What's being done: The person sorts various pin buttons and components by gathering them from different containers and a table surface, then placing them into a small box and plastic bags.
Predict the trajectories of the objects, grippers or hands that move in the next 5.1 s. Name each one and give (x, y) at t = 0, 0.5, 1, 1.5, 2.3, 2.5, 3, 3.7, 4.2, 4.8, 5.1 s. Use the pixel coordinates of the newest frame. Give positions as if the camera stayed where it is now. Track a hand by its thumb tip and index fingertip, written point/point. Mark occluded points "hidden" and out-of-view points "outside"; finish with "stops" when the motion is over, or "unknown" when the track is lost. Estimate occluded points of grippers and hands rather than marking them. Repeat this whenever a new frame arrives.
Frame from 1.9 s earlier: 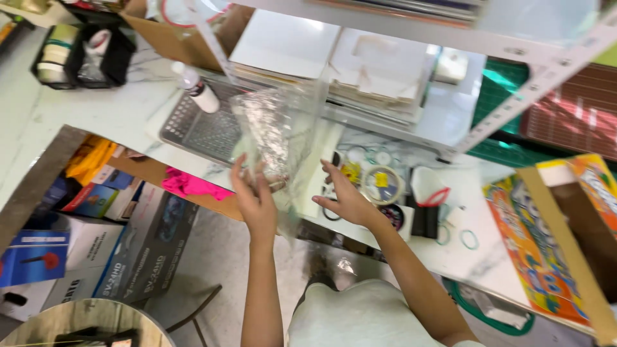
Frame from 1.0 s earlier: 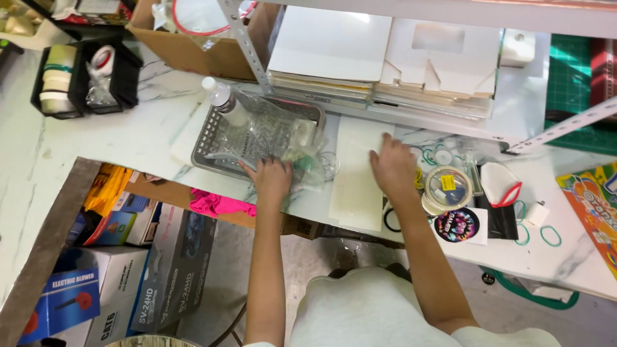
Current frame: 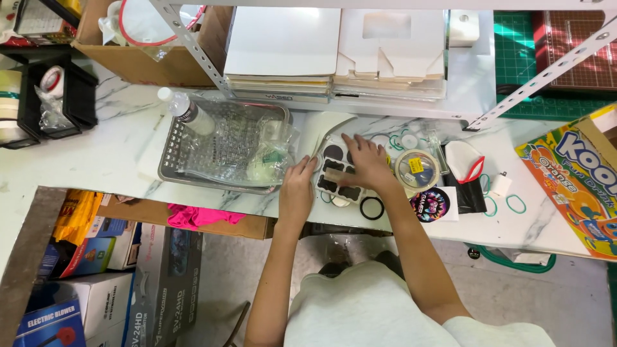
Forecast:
cream backing paper sheet: (316, 145) (345, 129) (320, 113) (266, 125) (266, 137) stops
sheet of black pads: (338, 173) (345, 160) (317, 158) hidden hidden hidden hidden hidden hidden hidden hidden
masking tape roll: (417, 169) (417, 169) (417, 169) (417, 169) (417, 169) (417, 169) (417, 169) (417, 169) (417, 169) (417, 169) (434, 168)
yellow and red rubber band bundle: (378, 165) (378, 165) (378, 165) (378, 165) (378, 165) (378, 165) (376, 166) (389, 163) (394, 164) stops
left hand: (305, 180)/(314, 157) (315, 174)/(321, 150) (294, 168)/(301, 159) (240, 167)/(238, 166) (313, 175)/(313, 161) (321, 173)/(320, 159) (355, 201)/(348, 182) (380, 153)/(371, 154) (404, 142)/(408, 123) (402, 126)/(396, 119) (416, 152)/(416, 135)
right hand: (338, 179)/(344, 133) (350, 161)/(358, 140) (324, 139)/(322, 127) (289, 142)/(288, 140) (345, 151)/(330, 140) (336, 162)/(334, 149) (381, 171)/(383, 155) (403, 165)/(397, 154) (429, 140)/(432, 130) (454, 137)/(455, 127) (425, 191)/(423, 155)

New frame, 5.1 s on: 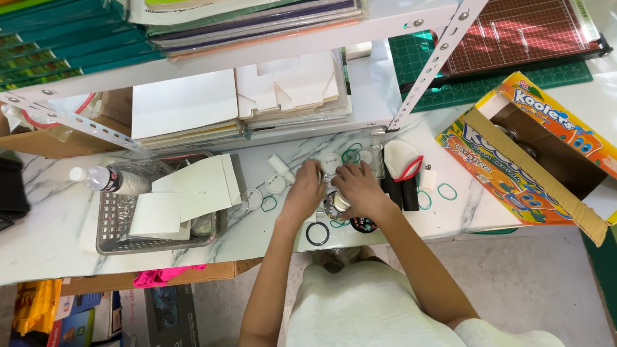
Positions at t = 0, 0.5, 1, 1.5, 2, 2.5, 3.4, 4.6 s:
orange Koolers box: (530, 154) (530, 154) (530, 154) (530, 154) (530, 154) (530, 154) (507, 159) (565, 162)
silver button shell: hidden hidden (315, 196) (330, 202) (336, 202) (405, 200) hidden hidden
silver button shell: (341, 201) (341, 201) (345, 206) (352, 198) (365, 201) (417, 189) hidden hidden
masking tape roll: (366, 181) (385, 180) (381, 183) (381, 183) (381, 183) (381, 183) (381, 183) (391, 181)
black pouch: (405, 193) (405, 193) (405, 193) (405, 193) (405, 193) (405, 193) (405, 193) (408, 179)
left hand: (323, 183)/(319, 167) (309, 199)/(310, 185) (325, 194)/(321, 188) (340, 203)/(336, 195) (353, 201)/(346, 195) (399, 178)/(419, 172) (562, 192)/(576, 161) (399, 200)/(391, 164)
right hand: (342, 217)/(333, 182) (361, 211)/(349, 179) (353, 210)/(336, 199) (355, 208)/(351, 197) (362, 211)/(358, 194) (427, 189)/(424, 170) (576, 218)/(588, 203) (400, 203)/(413, 167)

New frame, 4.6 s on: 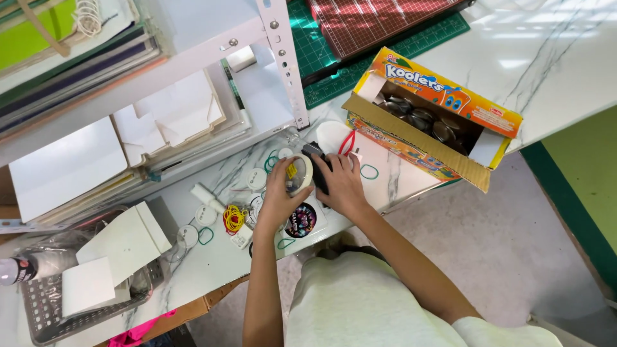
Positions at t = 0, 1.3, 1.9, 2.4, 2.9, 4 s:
stuck-together silver button shells: hidden (284, 180) (281, 177) (274, 178) (269, 176) (277, 187)
masking tape roll: (299, 174) (295, 189) stops
black pouch: (318, 166) (338, 172) stops
left hand: (311, 191)/(293, 158) (283, 197)/(275, 183) (274, 178)/(274, 174) (271, 183)/(269, 175) (277, 189)/(262, 157) (291, 203)/(271, 170)
right hand: (316, 192)/(315, 155) (318, 161)/(301, 147) (296, 182)/(287, 159) (285, 179)/(282, 169) (281, 194)/(282, 185) (287, 202)/(287, 194)

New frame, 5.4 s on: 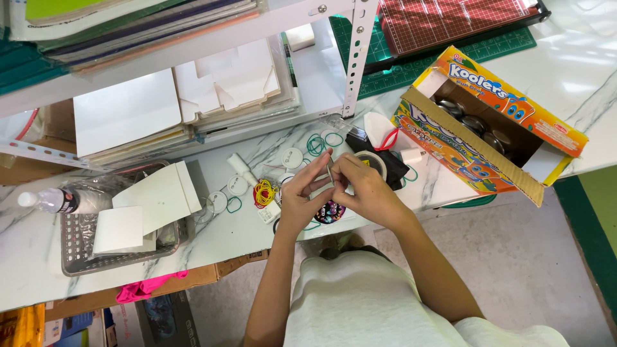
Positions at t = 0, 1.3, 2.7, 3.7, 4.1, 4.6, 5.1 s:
stuck-together silver button shells: (332, 173) (325, 178) (264, 192) hidden hidden (254, 187) (243, 211)
round colorful printed cutout: hidden hidden (289, 196) (289, 196) (289, 196) (288, 199) (302, 196)
left hand: (335, 191)/(327, 154) (318, 194)/(324, 157) (258, 181)/(261, 180) (303, 176)/(287, 161) (301, 168)/(294, 160) (250, 175)/(250, 164) (233, 203)/(245, 195)
right hand: (336, 189)/(339, 179) (331, 201)/(332, 192) (298, 183)/(297, 173) (310, 170)/(300, 156) (326, 170)/(313, 152) (290, 220)/(278, 182) (303, 187)/(297, 170)

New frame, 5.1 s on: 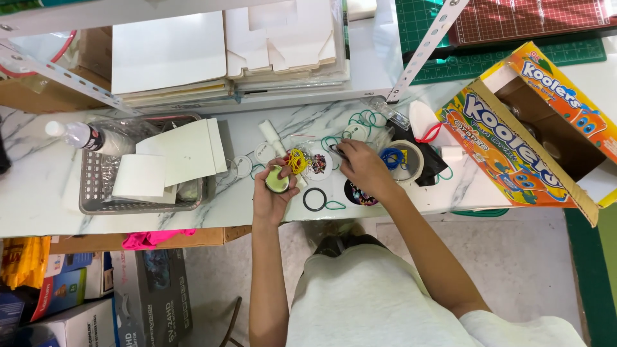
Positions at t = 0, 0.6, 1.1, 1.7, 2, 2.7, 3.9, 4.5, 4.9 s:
orange Koolers box: (528, 130) (528, 130) (528, 130) (520, 137) (499, 141) (494, 133) (500, 119) (500, 119) hidden
stuck-together silver button shells: (278, 179) (250, 198) (370, 185) hidden hidden hidden hidden hidden hidden
yellow and red rubber band bundle: (296, 160) (285, 163) (312, 157) stops
round colorful printed cutout: (346, 172) (363, 171) stops
left hand: (268, 169)/(282, 164) (250, 189)/(255, 185) (370, 176)/(380, 170) (537, 169)/(547, 155) (555, 167)/(569, 138) (552, 159)/(569, 134) (442, 205)/(435, 175) outside outside
right hand: (342, 165)/(338, 147) (292, 194)/(284, 170) (373, 190)/(371, 174) (607, 163)/outside outside (609, 173)/(616, 142) (462, 213)/(453, 187) outside outside

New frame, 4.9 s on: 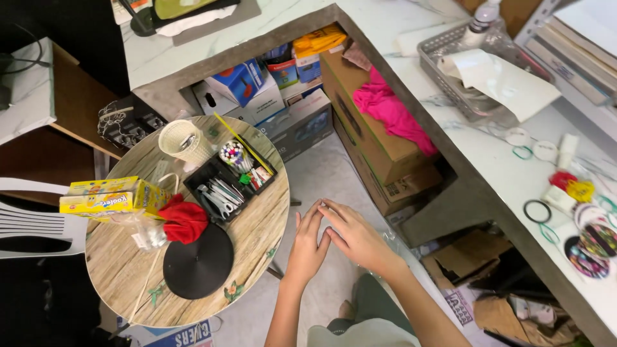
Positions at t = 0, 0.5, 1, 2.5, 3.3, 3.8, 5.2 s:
left hand: (328, 231)/(324, 205) (323, 131)/(321, 111) (327, 40)/(327, 22) outside (354, 0)/outside (353, 1)/outside outside
right hand: (329, 232)/(321, 205) (323, 124)/(318, 102) (329, 29)/(327, 8) outside (356, 15)/outside (358, 9)/outside outside

